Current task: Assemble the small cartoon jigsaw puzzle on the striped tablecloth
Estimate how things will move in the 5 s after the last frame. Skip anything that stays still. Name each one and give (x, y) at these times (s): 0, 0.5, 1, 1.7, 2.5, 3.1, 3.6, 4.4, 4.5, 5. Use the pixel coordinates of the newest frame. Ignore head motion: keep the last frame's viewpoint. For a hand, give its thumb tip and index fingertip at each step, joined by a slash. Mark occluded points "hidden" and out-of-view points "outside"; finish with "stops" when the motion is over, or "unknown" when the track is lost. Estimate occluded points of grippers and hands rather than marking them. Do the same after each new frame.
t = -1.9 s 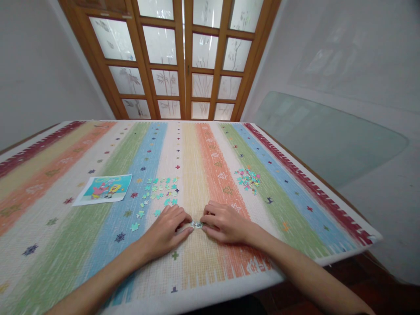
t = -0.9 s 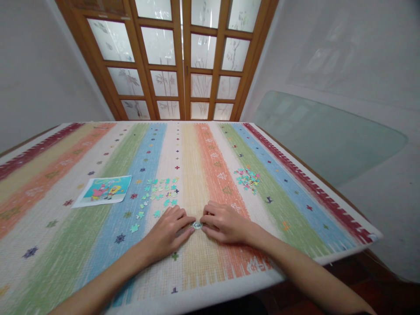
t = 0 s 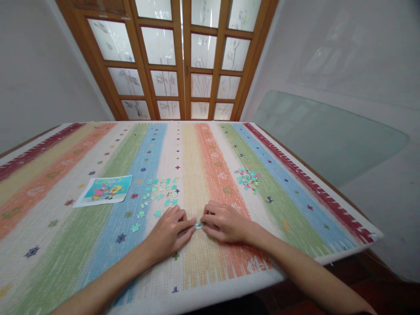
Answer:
yellow-green puzzle edge piece: hidden hidden hidden hidden hidden hidden hidden (175, 209) (175, 209) (182, 220)
left hand: (193, 226)/(197, 226) (192, 230)/(197, 229) (191, 232)/(198, 230) (190, 234)/(199, 234) (190, 235)/(199, 233) (189, 233)/(199, 232) (186, 228)/(197, 224) (174, 212)/(175, 211) (174, 212)/(175, 212) (182, 222)/(181, 223)

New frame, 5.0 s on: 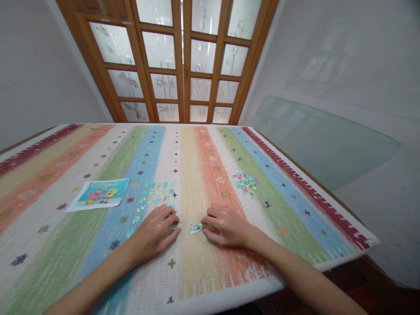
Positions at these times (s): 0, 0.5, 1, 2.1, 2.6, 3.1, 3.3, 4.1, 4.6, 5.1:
yellow-green puzzle edge piece: (179, 226) (187, 231) stops
left hand: (179, 227)/(177, 229) (186, 233)/(184, 234) (187, 233)/(183, 237) (166, 208)/(169, 201) (163, 199)/(165, 201) (162, 200)/(165, 203) (162, 200)/(165, 203) (162, 199)/(164, 197) (162, 200)/(167, 196) (163, 199)/(164, 199)

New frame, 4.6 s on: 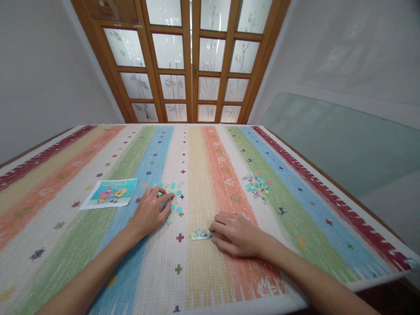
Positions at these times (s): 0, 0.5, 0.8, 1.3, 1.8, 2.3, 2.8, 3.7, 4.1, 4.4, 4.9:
yellow and pink puzzle edge piece: hidden (172, 199) (176, 207) (191, 234) (190, 234) (189, 235) (190, 234) (190, 236) hidden hidden hidden
left hand: (170, 201)/(175, 197) (171, 201)/(172, 200) (173, 206)/(174, 209) (189, 237)/(195, 239) (188, 238)/(194, 237) (188, 240)/(193, 238) (187, 237)/(193, 236) (189, 237)/(195, 236) (189, 239)/(193, 243) (190, 241)/(191, 246) (190, 243)/(193, 245)

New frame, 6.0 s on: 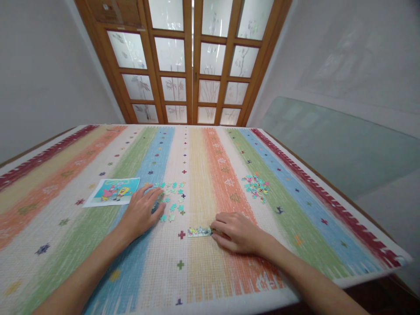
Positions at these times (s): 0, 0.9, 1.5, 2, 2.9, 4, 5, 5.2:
left hand: (162, 203)/(164, 193) (168, 212)/(172, 210) (171, 219)/(172, 220) (170, 220)/(172, 220) (148, 199)/(154, 196) (152, 213)/(153, 212) (164, 214)/(169, 211) (165, 220)/(171, 217)

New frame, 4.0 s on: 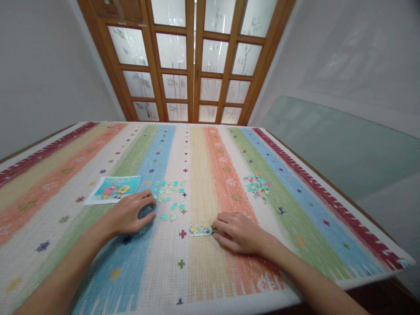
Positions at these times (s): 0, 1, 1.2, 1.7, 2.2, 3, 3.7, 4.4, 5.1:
turquoise patterned puzzle piece: hidden hidden hidden hidden (171, 218) (189, 236) (199, 245) (218, 231) (216, 230)
left hand: (153, 212)/(154, 210) (165, 213)/(170, 209) (166, 219)/(172, 215) (173, 220)/(174, 220) (172, 220)/(171, 221) (189, 232)/(193, 226) (199, 245)/(199, 240) (188, 233)/(195, 231) (187, 234)/(194, 233)
right hand: (216, 235)/(218, 235) (217, 234)/(218, 235) (217, 234)/(218, 235) (217, 235)/(218, 235) (217, 235)/(215, 232) (211, 243)/(204, 230) (201, 257)/(198, 245) (219, 235)/(219, 232) (218, 235)/(218, 234)

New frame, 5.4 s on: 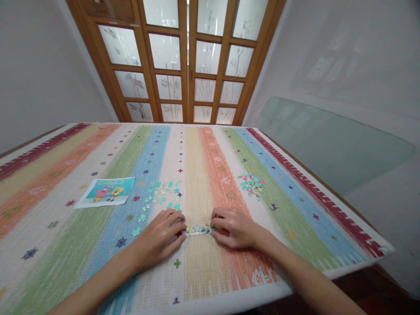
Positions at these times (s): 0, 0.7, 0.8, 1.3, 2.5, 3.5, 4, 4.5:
small teal puzzle piece: hidden hidden hidden hidden hidden (177, 207) (178, 211) (182, 233)
left hand: (183, 234)/(189, 233) (184, 232)/(186, 230) (182, 227)/(185, 220) (181, 219)/(182, 204) (175, 214)/(179, 204) (172, 211)/(176, 197) (172, 216)/(179, 214) (177, 236)/(187, 234)

